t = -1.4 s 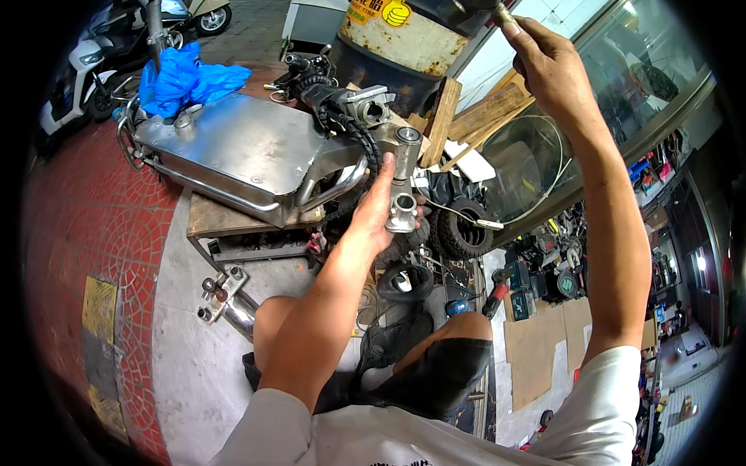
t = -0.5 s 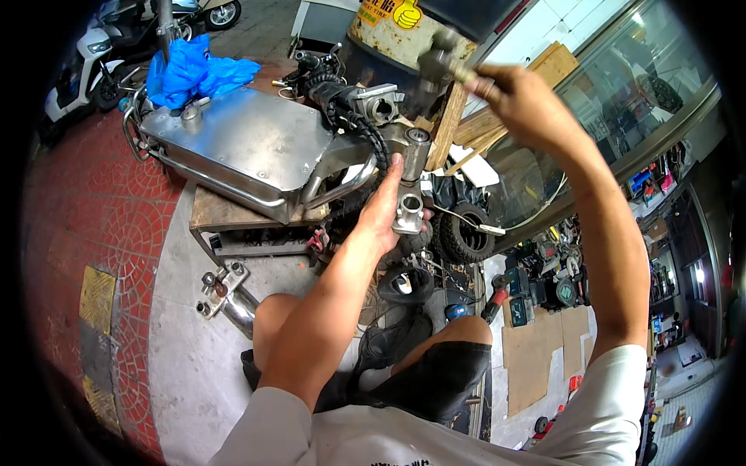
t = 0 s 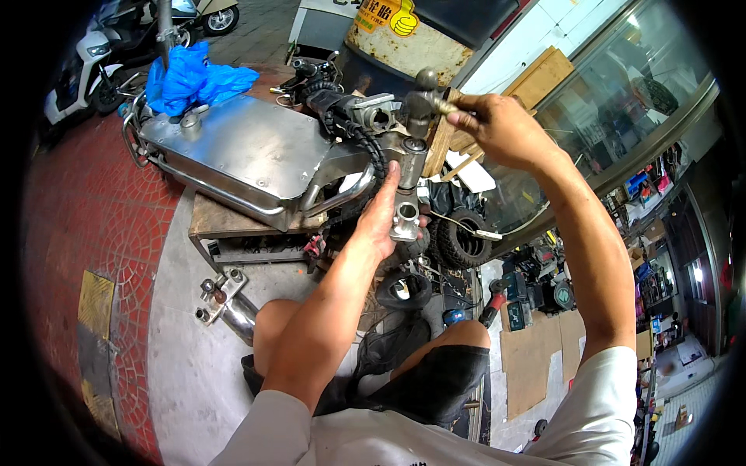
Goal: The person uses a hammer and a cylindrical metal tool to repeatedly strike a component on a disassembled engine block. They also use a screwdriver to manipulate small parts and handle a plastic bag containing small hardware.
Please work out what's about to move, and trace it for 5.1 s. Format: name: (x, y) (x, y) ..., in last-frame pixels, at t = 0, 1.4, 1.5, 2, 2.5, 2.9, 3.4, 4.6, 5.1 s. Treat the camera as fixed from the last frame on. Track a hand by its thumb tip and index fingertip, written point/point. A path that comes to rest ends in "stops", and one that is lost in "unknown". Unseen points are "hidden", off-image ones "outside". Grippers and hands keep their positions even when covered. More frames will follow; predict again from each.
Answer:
ball-peen hammer with wooden handle: (445, 108) (469, 117) (454, 132) (440, 250) (390, 245) (391, 247) (395, 243) (510, 276) (431, 402)
silver fork clamp plate with two sockets: (406, 210) (405, 210) (401, 209) (392, 202) (400, 192) stops
left hand: (394, 162)/(420, 186) (393, 162)/(418, 190) (390, 163)/(416, 191) (392, 196)/(390, 230) (406, 205)/(410, 149) (393, 186)/(406, 147) (406, 192)/(408, 146) (415, 171)/(407, 145) (370, 146)/(369, 117)
right hand: (451, 111)/(458, 109) (468, 127)/(469, 121) (460, 145)/(464, 134) (445, 239)/(431, 243) (395, 228)/(382, 236) (396, 230)/(383, 240) (399, 226)/(388, 238) (520, 268)/(513, 267) (428, 399)/(427, 403)

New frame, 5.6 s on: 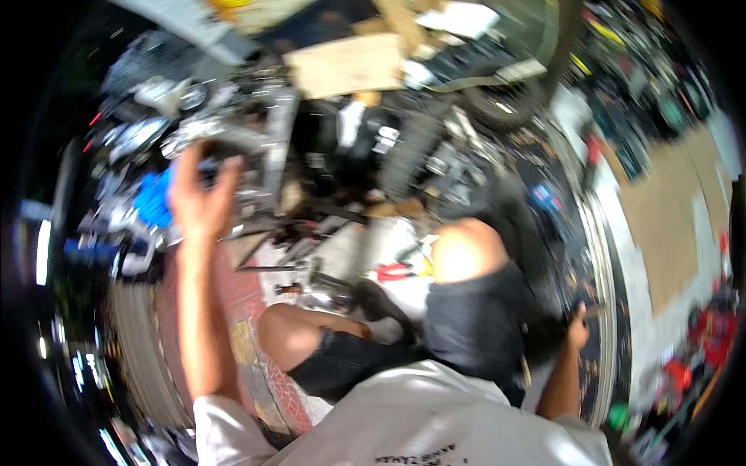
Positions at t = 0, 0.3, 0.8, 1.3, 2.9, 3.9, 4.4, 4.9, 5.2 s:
ball-peen hammer with wooden handle: hidden hidden hidden hidden (76, 70) (110, 93) (125, 86) (176, 38) (213, 12)
brown cylindrical metal driver tool: (589, 312) (593, 286) (147, 105) (169, 108) (189, 83) (189, 85) (196, 87) (193, 81) (188, 86)
left hand: (232, 162)/(212, 143) (210, 152)/(206, 135) (178, 75)/(202, 73) (202, 90)/(200, 88) (224, 76)/(218, 69) (217, 80)/(216, 74) (218, 76)/(216, 71) (220, 77)/(217, 75) (213, 79)/(213, 77)
right hand: (580, 305)/(571, 319) (588, 281)/(584, 281) (307, 140)/(307, 67) (532, 314)/(538, 316) (81, 90)/(114, 37) (78, 85)/(106, 37) (97, 65)/(127, 3) unknown

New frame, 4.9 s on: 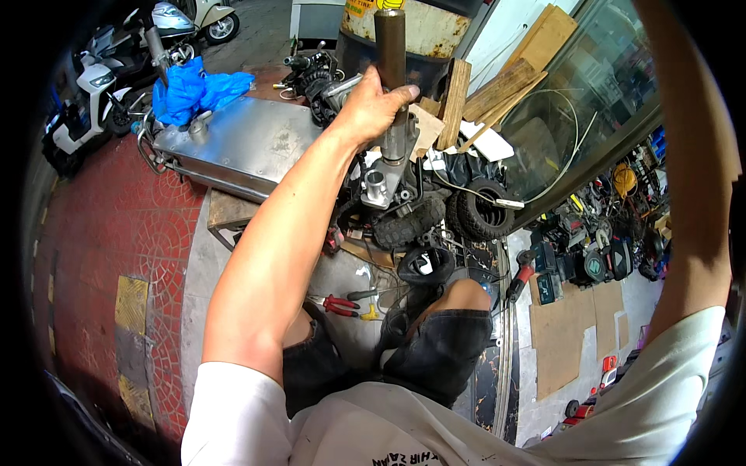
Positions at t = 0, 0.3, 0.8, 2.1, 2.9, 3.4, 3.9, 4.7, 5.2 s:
ball-peen hammer with wooden handle: (444, 37) (466, 54) hidden outside outside outside outside outside hidden
brown cylindrical metal driver tool: (392, 62) (383, 60) (354, 61) (390, 60) (402, 59) (400, 63) (393, 61) (408, 63) (405, 62)
left hand: (419, 89)/(404, 78) (413, 84)/(398, 75) (392, 62)/(377, 67) (416, 91)/(398, 72) (416, 87)/(396, 68) (414, 90)/(393, 71) (421, 90)/(400, 68) (416, 89)/(392, 71) (423, 91)/(395, 69)
right hand: outside (475, 52)/(496, 47) (467, 2)/(485, 6) outside outside outside unknown

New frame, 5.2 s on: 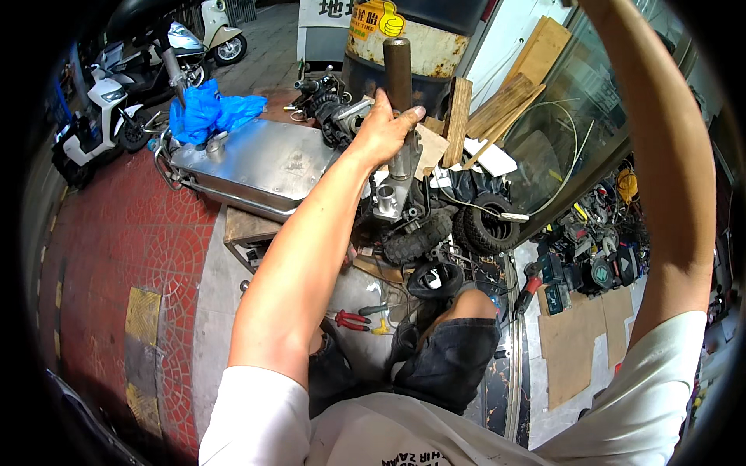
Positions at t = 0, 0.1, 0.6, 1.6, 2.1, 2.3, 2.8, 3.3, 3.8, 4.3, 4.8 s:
ball-peen hammer with wooden handle: hidden hidden hidden (385, 23) (387, 28) (388, 29) (391, 31) (390, 33) (567, 2) (481, 0) (396, 18)
brown cylindrical metal driver tool: (400, 84) (380, 83) (391, 83) (391, 80) (392, 84) (391, 82) (390, 88) (392, 86) (409, 88) (389, 84) (391, 86)
left hand: (418, 111)/(391, 91) (403, 110)/(373, 90) (411, 111)/(388, 94) (409, 106)/(381, 89) (403, 108)/(375, 90) (409, 109)/(377, 87) (409, 115)/(381, 91) (409, 117)/(390, 99) (413, 122)/(388, 102) (414, 118)/(397, 97) (410, 117)/(390, 96)

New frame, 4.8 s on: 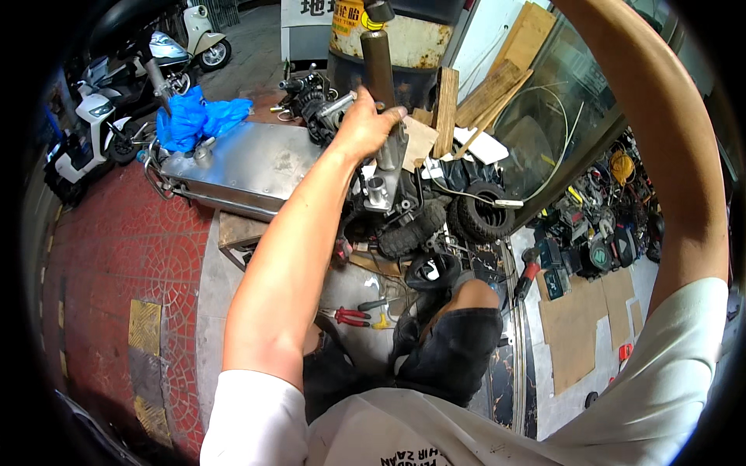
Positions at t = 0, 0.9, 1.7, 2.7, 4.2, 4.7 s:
ball-peen hammer with wooden handle: (379, 9) hidden (395, 233) (366, 224) (563, 147) (556, 123)
brown cylindrical metal driver tool: (379, 78) (379, 80) (367, 83) (381, 87) (356, 75) (376, 79)
left hand: (399, 108)/(379, 89) (399, 109)/(370, 91) (372, 93)/(371, 93) (382, 100)/(371, 89) (376, 47)/(366, 60) (401, 61)/(391, 71)
right hand: outside outside (396, 225)/(385, 234) (366, 225)/(361, 235) (562, 163)/(555, 162) (557, 134)/(549, 135)

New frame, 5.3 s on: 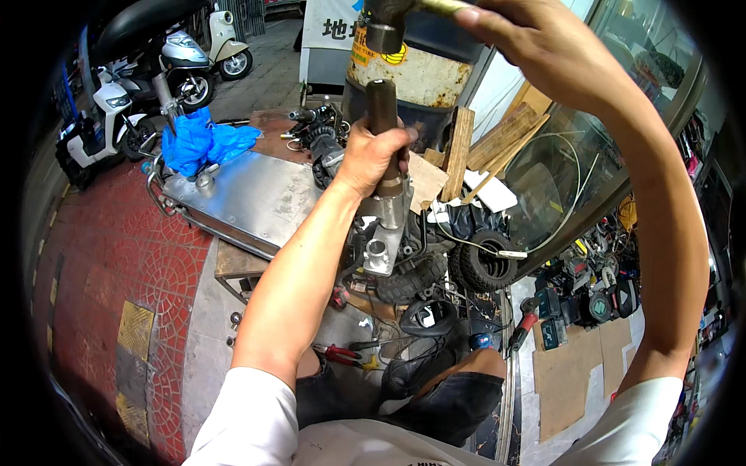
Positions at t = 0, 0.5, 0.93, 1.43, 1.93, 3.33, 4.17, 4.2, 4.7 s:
ball-peen hammer with wooden handle: (441, 7) (582, 20) (412, 30) (374, 71) hidden (396, 45) (402, 35) (397, 1) (429, 30)
right hand: (453, 18)/(473, 25) outside (426, 39)/(469, 47) (409, 26)/(453, 42) unknown

